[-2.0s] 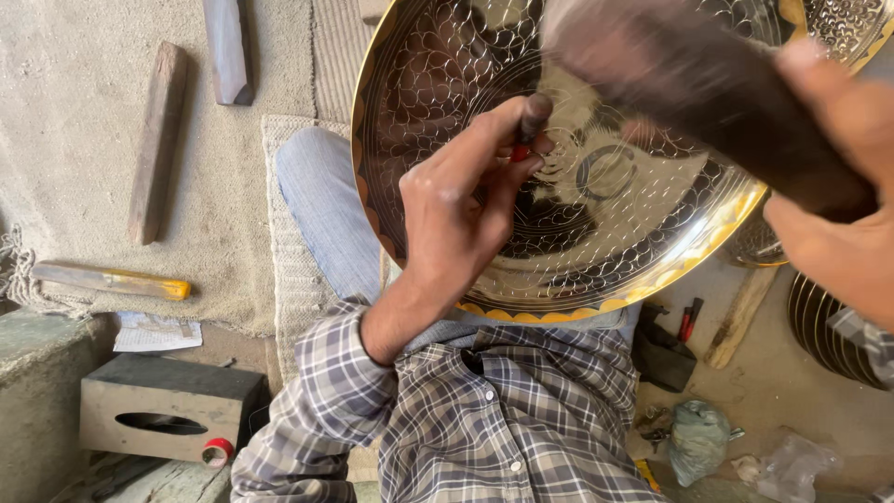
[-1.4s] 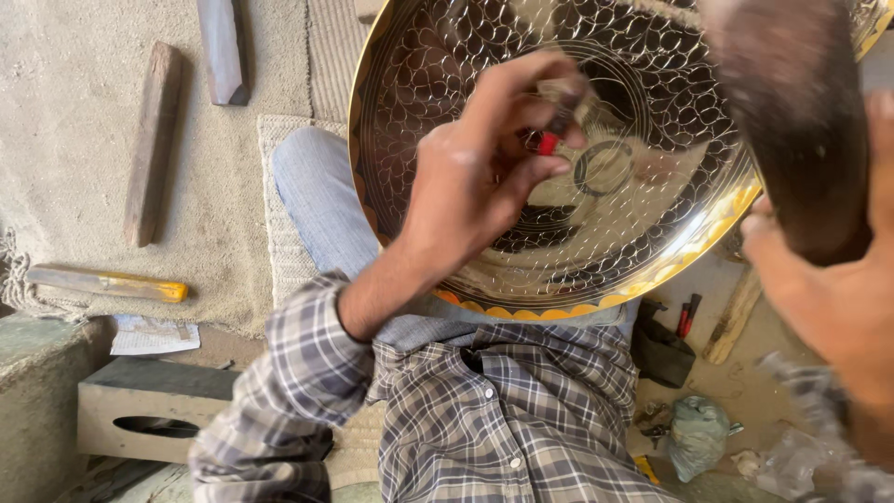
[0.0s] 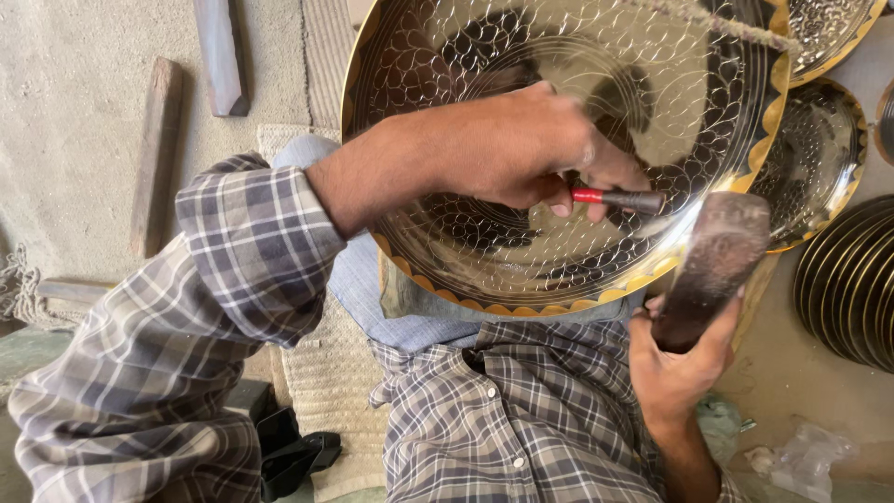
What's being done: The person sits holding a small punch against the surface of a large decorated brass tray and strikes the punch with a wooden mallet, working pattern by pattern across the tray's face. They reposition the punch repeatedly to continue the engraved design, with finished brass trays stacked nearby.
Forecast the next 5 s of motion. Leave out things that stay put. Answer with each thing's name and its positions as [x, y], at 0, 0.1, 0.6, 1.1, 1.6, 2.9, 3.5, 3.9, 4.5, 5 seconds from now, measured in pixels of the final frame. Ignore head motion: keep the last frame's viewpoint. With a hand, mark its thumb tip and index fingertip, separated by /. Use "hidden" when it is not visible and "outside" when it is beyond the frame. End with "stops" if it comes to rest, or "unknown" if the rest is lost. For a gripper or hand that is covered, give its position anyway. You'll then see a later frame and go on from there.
small metal punch with red band: [608, 198] [608, 204] [599, 200] [533, 134] [517, 130] [629, 204] [629, 220] [549, 126] [532, 131] [552, 133]
dark wooden bar mallet: [710, 272] [708, 269] [761, 261] [698, 125] [707, 95] [795, 251] [808, 286] [793, 220] [823, 118] [792, 110]
left hand: [570, 218]/[613, 203] [566, 222]/[631, 203] [561, 205]/[631, 190] [530, 148]/[545, 105] [539, 150]/[507, 96] [598, 206]/[666, 189] [589, 237]/[666, 222] [552, 144]/[561, 87] [547, 151]/[534, 102] [552, 150]/[555, 106]
right hand: [650, 310]/[739, 281] [653, 311]/[750, 286] [675, 297]/[772, 261] [762, 215]/[794, 112] [795, 155]/[785, 70] [704, 299]/[789, 258] [689, 306]/[803, 283] [687, 291]/[804, 248] [780, 229]/[787, 202] [780, 210]/[786, 170]

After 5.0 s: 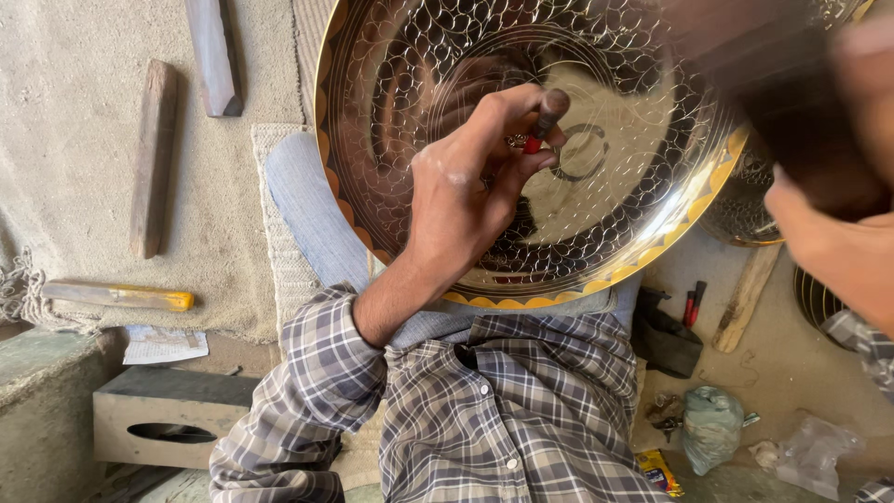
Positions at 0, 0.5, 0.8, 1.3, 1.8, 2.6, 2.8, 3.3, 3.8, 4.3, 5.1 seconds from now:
small metal punch with red band: [542, 126] [580, 143] [606, 166] [609, 197] [606, 179] [576, 134] [564, 126] [513, 130] [497, 153] [529, 135] [507, 148]
dark wooden bar mallet: [789, 98] [711, 141] [796, 193] [748, 243] [710, 249] [842, 143] [800, 106] [815, 66] [653, 103] [740, 78] [850, 23]
left hand: [544, 143]/[544, 98] [576, 165]/[613, 104] [577, 185]/[636, 141] [574, 199]/[645, 181] [570, 182]/[633, 171] [555, 165]/[591, 103] [548, 148]/[578, 93] [519, 148]/[510, 102] [515, 150]/[481, 127] [539, 157]/[536, 108] [524, 157]/[504, 123]
right hand: [780, 199]/[784, 158] [749, 230]/[809, 124] [719, 255]/[801, 195] [686, 295]/[780, 246] [678, 290]/[765, 253] [768, 218]/[811, 176] [748, 193]/[780, 120] [775, 146]/[726, 39] [768, 156]/[700, 55] [811, 157]/[791, 60] [823, 132]/[767, 43]

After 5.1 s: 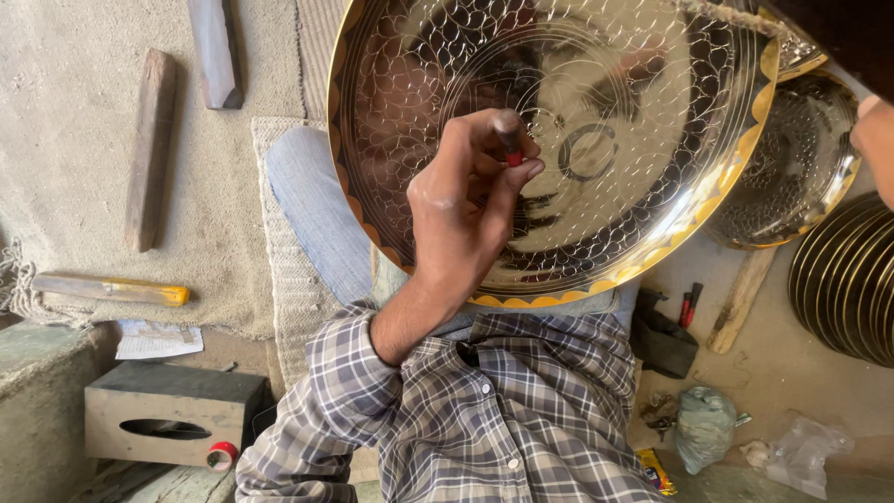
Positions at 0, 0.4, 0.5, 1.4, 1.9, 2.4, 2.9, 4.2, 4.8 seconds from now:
small metal punch with red band: [510, 147] [511, 151] [505, 152] [562, 139] [589, 167] [593, 204] [591, 162] [479, 158] [526, 135]
dark wooden bar mallet: [852, 31] [673, 89] [671, 76] [849, 209] [805, 154] [683, 237] [796, 232] [620, 97] [711, 60]
left hand: [527, 156]/[508, 122] [529, 164]/[507, 140] [528, 165]/[501, 146] [549, 167]/[571, 107] [563, 189]/[616, 146] [559, 207]/[625, 192] [553, 179]/[614, 143] [503, 163]/[474, 144] [544, 156]/[530, 110]
right hand: [822, 138]/[771, 48] [789, 142]/[714, 74] [786, 143]/[711, 76] [757, 227]/[833, 141] [709, 249]/[797, 171] [670, 287]/[739, 236] [699, 286]/[826, 250] [776, 122]/[682, 48] [798, 133]/[756, 54]

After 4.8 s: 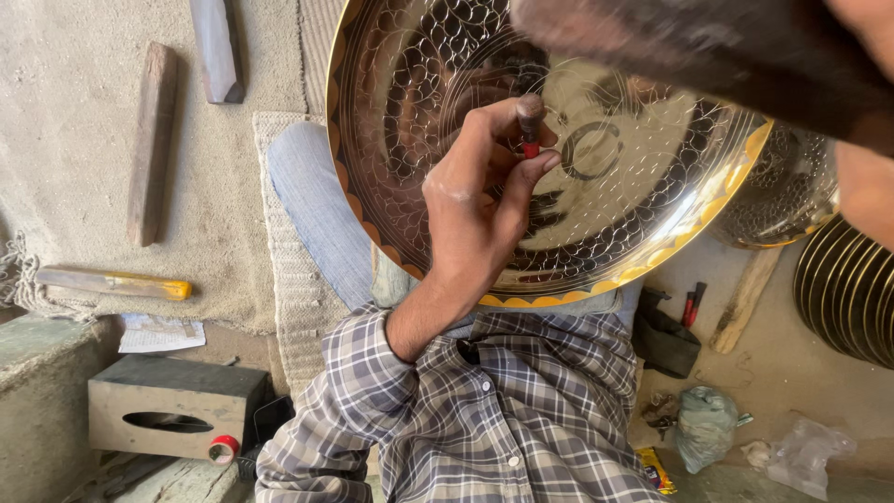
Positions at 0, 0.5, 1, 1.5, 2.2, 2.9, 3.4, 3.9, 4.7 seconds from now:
small metal punch with red band: [529, 131] [556, 131] [610, 165] [619, 208] [549, 135] [595, 170] [595, 215] [579, 157] [503, 157]
dark wooden bar mallet: [719, 56] [744, 74] [765, 162] [801, 270] [794, 154] [776, 163] [685, 243] [832, 250] [645, 71]
left hand: [547, 152]/[533, 106] [552, 148]/[557, 112] [591, 182]/[637, 138] [587, 218]/[653, 206] [549, 157]/[552, 99] [579, 186]/[625, 150] [573, 213]/[621, 205] [557, 179]/[602, 131] [514, 166]/[499, 130]
right hand: [807, 131]/[766, 49] [815, 145]/[769, 67] [752, 251]/[812, 176] [679, 293]/[797, 267] [736, 236]/[848, 190] [718, 239]/[773, 168] [677, 280]/[749, 256] [752, 237]/[825, 179] [771, 140]/[743, 52]

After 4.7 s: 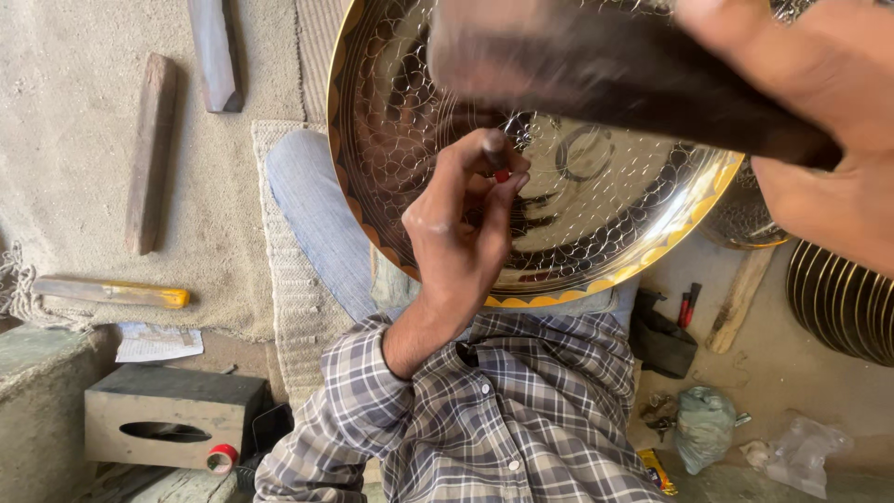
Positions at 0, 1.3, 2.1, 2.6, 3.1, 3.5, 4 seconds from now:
small metal punch with red band: [499, 162] [515, 146] [522, 146] [497, 108] [574, 156] stops
dark wooden bar mallet: [636, 77] [673, 77] [707, 74] [704, 118] [704, 227] [805, 259] [687, 196]
left hand: [510, 170]/[495, 135] [532, 161]/[513, 122] [532, 162]/[523, 123] [534, 136]/[514, 76] [548, 171]/[607, 129] [541, 178]/[603, 134] [538, 176]/[603, 133]
right hand: [759, 142]/[730, 57] [767, 149]/[744, 55] [811, 152]/[754, 57] [810, 178]/[783, 73] [664, 289]/[746, 228] [711, 280]/[879, 272] [693, 256]/[758, 192]

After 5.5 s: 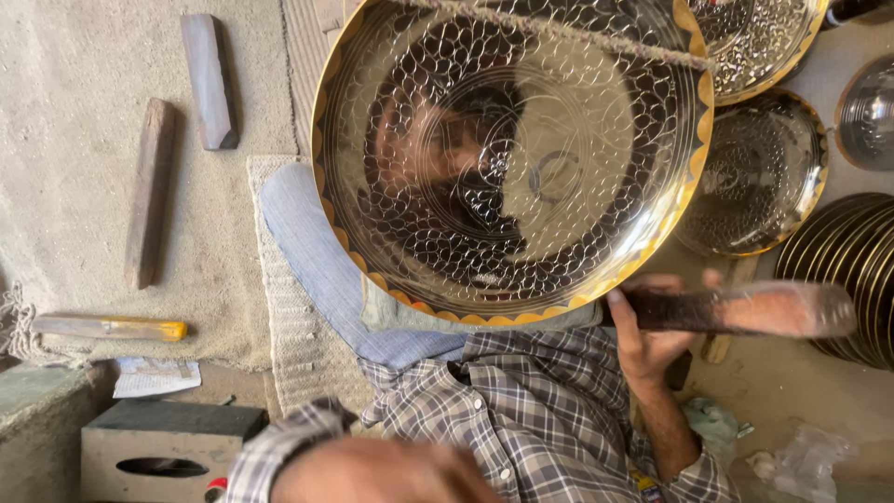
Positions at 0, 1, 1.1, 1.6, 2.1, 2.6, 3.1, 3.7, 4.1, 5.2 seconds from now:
small metal punch with red band: hidden [502, 132] [500, 132] [479, 142] [456, 148] [483, 148] [528, 162] [548, 209] [547, 245] [553, 208]
dark wooden bar mallet: [729, 309] [812, 144] [815, 219] [630, 108] [618, 73] [632, 108] [719, 143] [725, 267] [676, 306] [759, 344]
left hand: outside [500, 157]/[507, 94] [499, 157]/[508, 93] [485, 151]/[480, 103] [473, 159]/[437, 117] [493, 157]/[478, 108] [510, 174]/[540, 127] [525, 210]/[590, 193] [525, 253]/[591, 246] [527, 216]/[595, 189]
right hand: [620, 294]/[708, 265] [729, 229]/[752, 228] [749, 219]/[771, 220] [712, 171]/[699, 68] [703, 141]/[644, 40] [744, 157]/[689, 50] [708, 243]/[753, 143] [644, 314]/[703, 277] [625, 322]/[682, 308] [681, 321]/[821, 330]

